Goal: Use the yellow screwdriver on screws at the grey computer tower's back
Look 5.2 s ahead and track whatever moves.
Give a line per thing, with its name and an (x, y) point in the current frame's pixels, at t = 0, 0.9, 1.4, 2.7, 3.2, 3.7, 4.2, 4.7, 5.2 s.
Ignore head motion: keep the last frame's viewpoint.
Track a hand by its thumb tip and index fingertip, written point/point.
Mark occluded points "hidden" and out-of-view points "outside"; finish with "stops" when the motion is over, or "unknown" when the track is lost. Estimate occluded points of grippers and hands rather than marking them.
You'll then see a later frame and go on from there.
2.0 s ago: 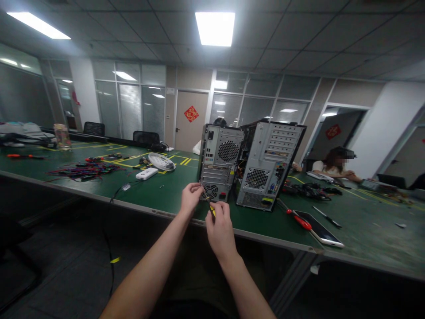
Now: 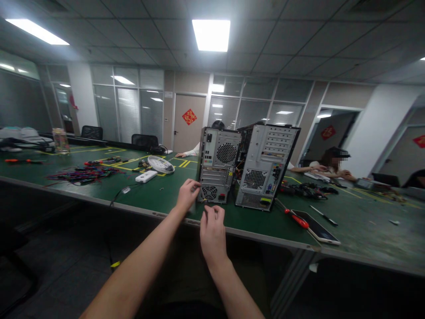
right hand: (207, 214)/(203, 207) (203, 211)/(201, 204) (205, 211)/(203, 207) (206, 215)/(208, 212) (208, 216)/(206, 208) (210, 215)/(208, 208) (207, 215)/(208, 208) (206, 210)/(200, 200) (212, 205)/(208, 196)

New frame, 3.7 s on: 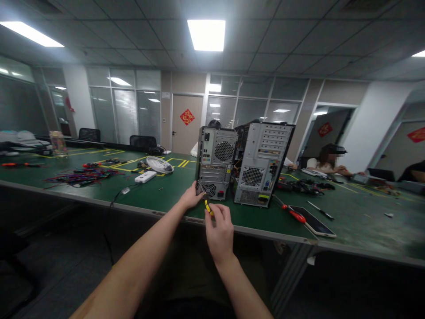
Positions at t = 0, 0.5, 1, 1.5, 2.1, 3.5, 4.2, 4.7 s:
yellow and black screwdriver: (208, 206) (207, 205) (204, 197) (210, 198) (205, 200) (206, 202) (212, 202) (211, 203)
right hand: (209, 212)/(207, 206) (206, 213)/(207, 206) (205, 207)/(199, 198) (211, 202)/(207, 194) (206, 208)/(203, 198) (205, 209)/(206, 202) (214, 206)/(213, 198) (212, 208)/(212, 200)

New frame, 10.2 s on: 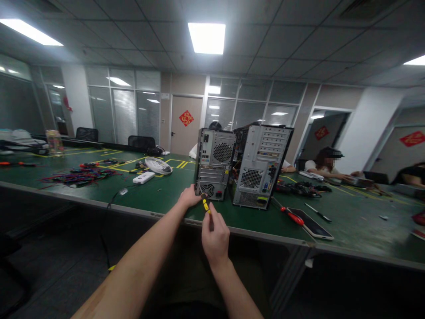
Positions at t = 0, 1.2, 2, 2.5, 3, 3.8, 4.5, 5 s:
right hand: (208, 215)/(208, 203) (201, 217)/(199, 211) (206, 216)/(205, 207) (205, 213)/(206, 210) (204, 213)/(206, 208) (207, 211)/(208, 209) (204, 213)/(204, 206) (200, 215)/(200, 205)

